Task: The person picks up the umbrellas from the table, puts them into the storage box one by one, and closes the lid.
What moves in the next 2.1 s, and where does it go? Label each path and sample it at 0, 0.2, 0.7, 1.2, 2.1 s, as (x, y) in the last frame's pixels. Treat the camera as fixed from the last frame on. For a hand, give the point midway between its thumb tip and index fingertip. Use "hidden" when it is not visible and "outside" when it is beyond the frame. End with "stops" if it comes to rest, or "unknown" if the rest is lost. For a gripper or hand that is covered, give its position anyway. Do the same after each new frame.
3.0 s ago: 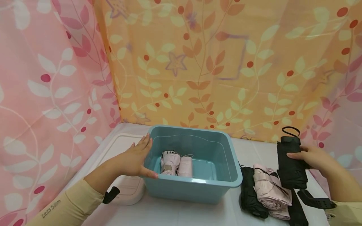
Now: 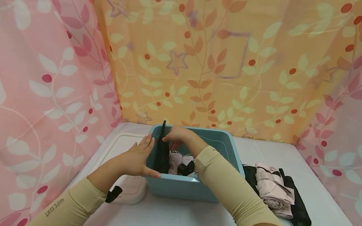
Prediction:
right hand: (164, 141) (164, 140) (166, 136) (171, 131) (231, 128)

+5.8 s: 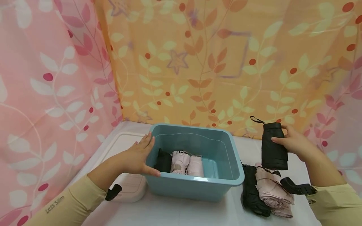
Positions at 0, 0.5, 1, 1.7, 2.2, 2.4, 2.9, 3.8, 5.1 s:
slim black folded umbrella: (274, 146) (242, 134) (220, 137) (217, 145) (217, 151) (217, 153) (209, 167) stops
right hand: (276, 132) (239, 124) (218, 128) (214, 134) (213, 139) (212, 141) (216, 140) (225, 128) (275, 175)

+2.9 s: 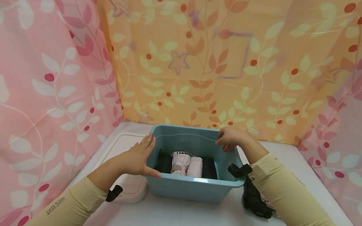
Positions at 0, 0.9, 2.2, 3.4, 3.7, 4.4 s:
pink folded umbrella with black trim: (274, 194) (274, 194) (274, 194) (274, 188) (272, 188) (270, 185)
right hand: (217, 141) (226, 129) (277, 177) (267, 179) stops

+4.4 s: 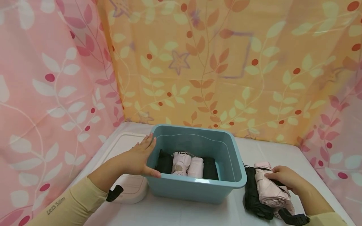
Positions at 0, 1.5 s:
pink folded umbrella with black trim: (270, 186) (237, 135)
right hand: (268, 177) (236, 128)

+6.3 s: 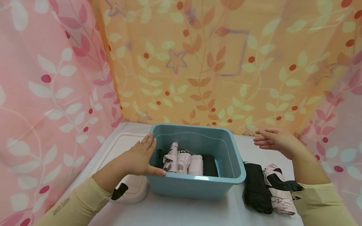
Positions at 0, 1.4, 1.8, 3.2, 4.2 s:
pink folded umbrella with black trim: (279, 192) (278, 189) (278, 189) (269, 140) (210, 140)
right hand: (258, 132) (281, 188) (279, 189) (270, 134) (208, 134)

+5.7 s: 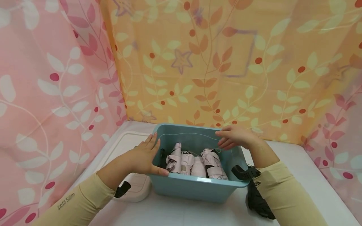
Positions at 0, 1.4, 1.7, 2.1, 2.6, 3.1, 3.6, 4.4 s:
bulky black folded umbrella: (258, 200) (260, 193) (259, 193) (257, 191) (264, 160) (258, 131) (223, 131) (199, 144)
right hand: (216, 135) (261, 178) (259, 179) (254, 176) (266, 147) (263, 116) (227, 115) (200, 131)

